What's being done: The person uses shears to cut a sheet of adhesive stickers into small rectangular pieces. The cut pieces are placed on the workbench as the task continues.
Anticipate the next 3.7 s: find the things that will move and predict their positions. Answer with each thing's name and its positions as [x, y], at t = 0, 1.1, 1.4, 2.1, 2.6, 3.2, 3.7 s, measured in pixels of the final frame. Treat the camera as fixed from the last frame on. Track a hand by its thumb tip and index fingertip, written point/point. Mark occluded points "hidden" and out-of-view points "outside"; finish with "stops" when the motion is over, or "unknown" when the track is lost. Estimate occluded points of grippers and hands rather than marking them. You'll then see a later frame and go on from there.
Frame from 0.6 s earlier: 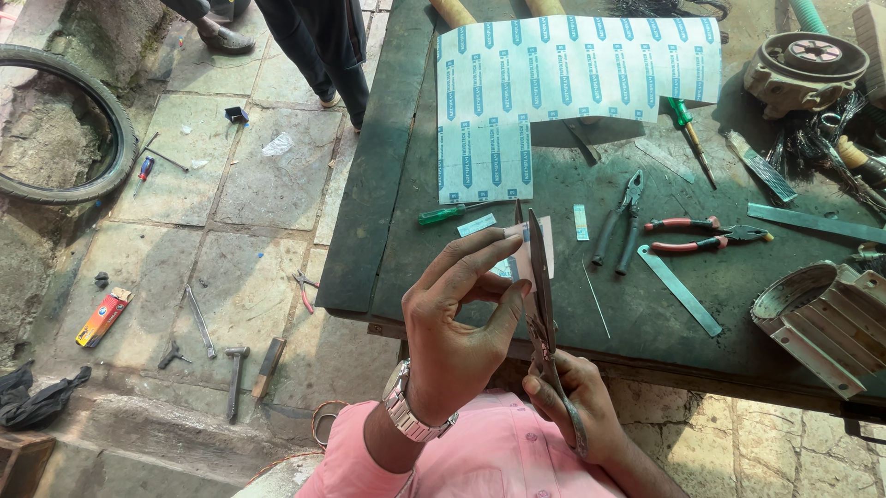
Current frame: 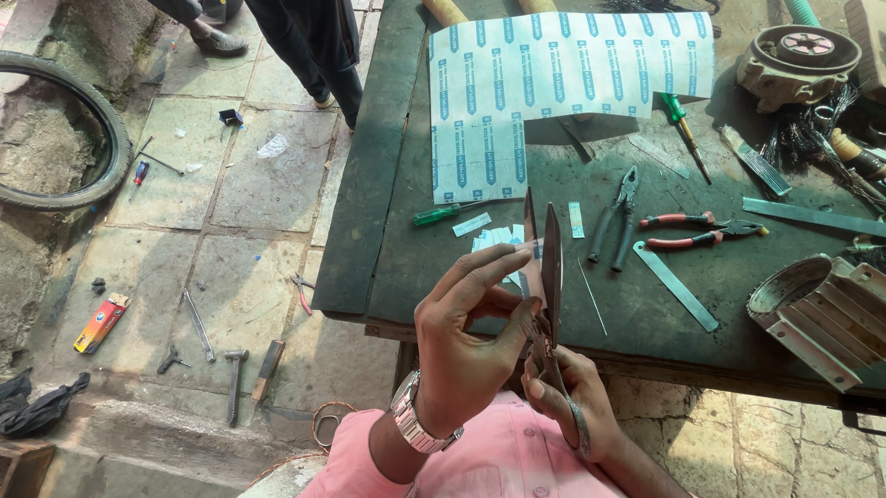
large metal shears: [548, 325] [547, 325] [547, 324] [560, 324] [559, 324] [557, 305] [592, 297]
small piece of sticker sheet: [536, 270] [541, 270] [541, 270] [553, 284] [552, 284] [559, 257] [510, 248]
left hand: [533, 304]/[525, 254] [537, 306]/[530, 252] [537, 306]/[529, 252] [548, 319]/[547, 260] [551, 317]/[546, 258] [554, 289]/[548, 238] [516, 267]/[501, 231]
right hand: [527, 385]/[532, 384] [529, 379]/[539, 387] [528, 377]/[538, 387] [537, 376]/[534, 372] [538, 371]/[540, 380] [542, 348]/[541, 362] [587, 331]/[589, 344]

